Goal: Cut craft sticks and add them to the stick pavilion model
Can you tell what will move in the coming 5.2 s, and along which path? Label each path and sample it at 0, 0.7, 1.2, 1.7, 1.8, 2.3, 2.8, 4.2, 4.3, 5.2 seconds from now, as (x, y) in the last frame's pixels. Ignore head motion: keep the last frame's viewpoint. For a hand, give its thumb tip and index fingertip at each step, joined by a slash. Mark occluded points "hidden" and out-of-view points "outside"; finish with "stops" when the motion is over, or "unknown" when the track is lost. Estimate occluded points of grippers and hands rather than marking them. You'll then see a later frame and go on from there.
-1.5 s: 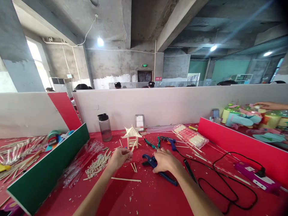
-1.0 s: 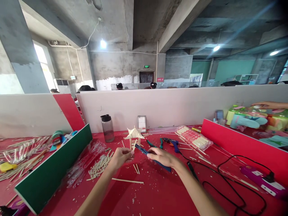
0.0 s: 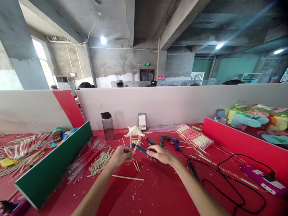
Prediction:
blue-handled cutter: (149, 153) (147, 154) (144, 154) (148, 155) (147, 156) (141, 159) (146, 156) (162, 159) stops
medium wooden stick: (136, 146) (136, 146) (136, 148) (141, 149) (140, 152) hidden hidden hidden hidden hidden
left hand: (137, 151)/(135, 156) (137, 152)/(134, 157) (138, 153)/(135, 158) (133, 156)/(133, 154) (135, 154)/(136, 148) (139, 159)/(141, 150) (134, 155)/(137, 147) (130, 158)/(131, 159) (130, 157)/(131, 158) (129, 154)/(133, 153)
right hand: (146, 152)/(146, 155) (145, 151)/(148, 158) (145, 150)/(147, 158) (150, 150)/(153, 159) (149, 152)/(153, 161) (145, 156)/(150, 162) (149, 155)/(156, 158) (139, 168)/(135, 163) (139, 169)/(135, 164) (140, 169)/(132, 169)

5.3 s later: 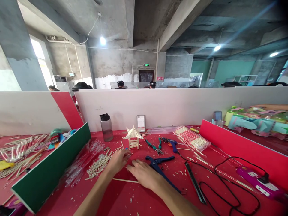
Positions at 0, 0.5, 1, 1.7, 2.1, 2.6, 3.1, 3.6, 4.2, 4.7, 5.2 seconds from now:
left hand: (128, 156)/(132, 155) (132, 157)/(132, 159) (136, 157)/(137, 157) (136, 160)/(140, 160) (137, 160)/(139, 161) (135, 160)/(138, 160) (135, 159)/(139, 161) (134, 159)/(139, 159) (128, 161)/(138, 158) (128, 161)/(137, 160) (132, 179)/(132, 180)
right hand: (139, 172)/(129, 171) (137, 161)/(134, 158) (137, 160)/(134, 153) (136, 164)/(135, 148) (136, 164)/(134, 148) (135, 164)/(134, 148) (135, 164)/(133, 148) (134, 163)/(134, 150) (134, 163)/(132, 150) (134, 162)/(132, 153) (135, 160)/(135, 157)

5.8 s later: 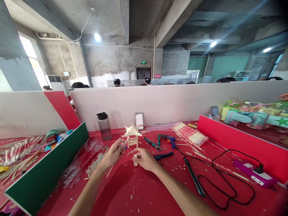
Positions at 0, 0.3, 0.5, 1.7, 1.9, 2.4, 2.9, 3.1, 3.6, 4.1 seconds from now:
long wooden stick: (118, 156) (123, 153) (127, 151) (132, 141) (133, 138) (139, 141) (147, 139) stops
left hand: (126, 145)/(127, 148) (128, 146)/(127, 144) (129, 145)/(127, 144) (132, 156)/(131, 154) (132, 154)/(130, 153) (135, 159)/(132, 154) (137, 153)/(134, 154) stops
right hand: (133, 160)/(132, 155) (130, 162)/(130, 156) (126, 166)/(128, 160) (134, 155)/(135, 149) (133, 161)/(133, 154) (133, 151)/(133, 152) (138, 145)/(138, 145) stops

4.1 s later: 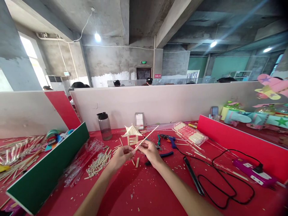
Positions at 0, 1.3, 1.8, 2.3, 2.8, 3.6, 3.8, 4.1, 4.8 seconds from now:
long wooden stick: (146, 139) (141, 135) (142, 136) (142, 136) (138, 141) stops
left hand: (136, 152)/(134, 154) (136, 153)/(139, 150) (136, 153)/(139, 151) (137, 154)/(140, 151) (139, 153)/(136, 148) (140, 156)/(134, 150) stops

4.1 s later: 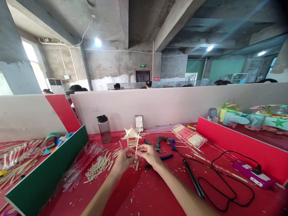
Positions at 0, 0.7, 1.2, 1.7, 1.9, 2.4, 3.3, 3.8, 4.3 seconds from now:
long wooden stick: (137, 143) (137, 144) (132, 140) (130, 153) (130, 163) (130, 161) (141, 137) (144, 138) (140, 139)
left hand: (141, 159)/(134, 153) (141, 160)/(136, 153) (132, 150)/(131, 150) (118, 150)/(120, 151) (118, 152)/(121, 153) (118, 149)/(121, 151) (137, 156)/(140, 150) (136, 151)/(138, 149) (140, 155)/(134, 154)
right hand: (135, 153)/(137, 150) (135, 154)/(137, 151) (143, 142)/(144, 140) (142, 153)/(141, 152) (138, 162)/(137, 160) (135, 168)/(134, 164) (139, 147)/(140, 144) (139, 147)/(141, 145) (136, 151)/(138, 149)

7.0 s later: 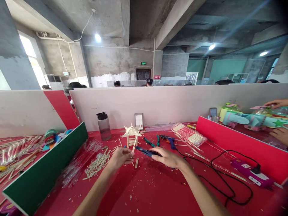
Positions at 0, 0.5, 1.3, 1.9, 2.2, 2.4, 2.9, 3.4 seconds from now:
blue-handled cutter: (153, 156) (150, 155) (147, 156) (143, 155) (143, 155) (144, 156) (144, 157) (143, 159)
left hand: (136, 152)/(134, 156) (137, 155)/(134, 159) (136, 155)/(133, 160) (136, 154)/(133, 160) (137, 155)/(133, 160) (137, 156)/(133, 162) (136, 157)/(139, 147) (137, 158)/(139, 154)
right hand: (152, 156)/(149, 152) (149, 154)/(146, 155) (147, 155)/(144, 157) (144, 153)/(148, 161) (144, 153)/(149, 162) (145, 154)/(150, 162) (146, 156)/(151, 163) (144, 158)/(149, 164)

